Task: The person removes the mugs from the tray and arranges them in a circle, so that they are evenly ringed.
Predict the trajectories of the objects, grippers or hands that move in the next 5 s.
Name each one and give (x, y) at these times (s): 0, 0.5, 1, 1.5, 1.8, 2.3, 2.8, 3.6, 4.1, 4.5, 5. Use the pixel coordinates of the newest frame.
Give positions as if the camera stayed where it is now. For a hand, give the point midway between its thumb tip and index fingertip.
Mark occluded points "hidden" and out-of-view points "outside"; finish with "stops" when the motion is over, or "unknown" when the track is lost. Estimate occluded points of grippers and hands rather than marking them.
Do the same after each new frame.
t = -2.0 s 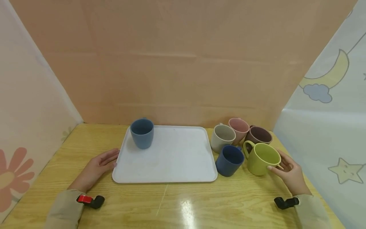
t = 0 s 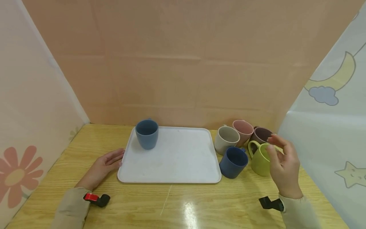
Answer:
light blue mug: (147, 134) (147, 134) (147, 134) (147, 134) (147, 134) (147, 134) (150, 137) (155, 144) (166, 151) (183, 157) (207, 165)
right hand: (275, 141) (221, 138) (178, 142) (157, 133) (152, 132) (151, 131) (152, 135) (160, 143) (171, 148) (188, 154) (215, 164)

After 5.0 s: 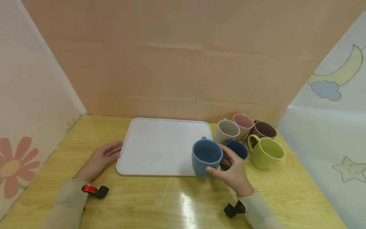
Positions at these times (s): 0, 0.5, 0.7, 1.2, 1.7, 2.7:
light blue mug: (206, 158) (234, 163) (244, 168) (264, 174) (262, 172) (259, 170)
right hand: (215, 157) (245, 162) (256, 167) (278, 174) (275, 174) (271, 173)

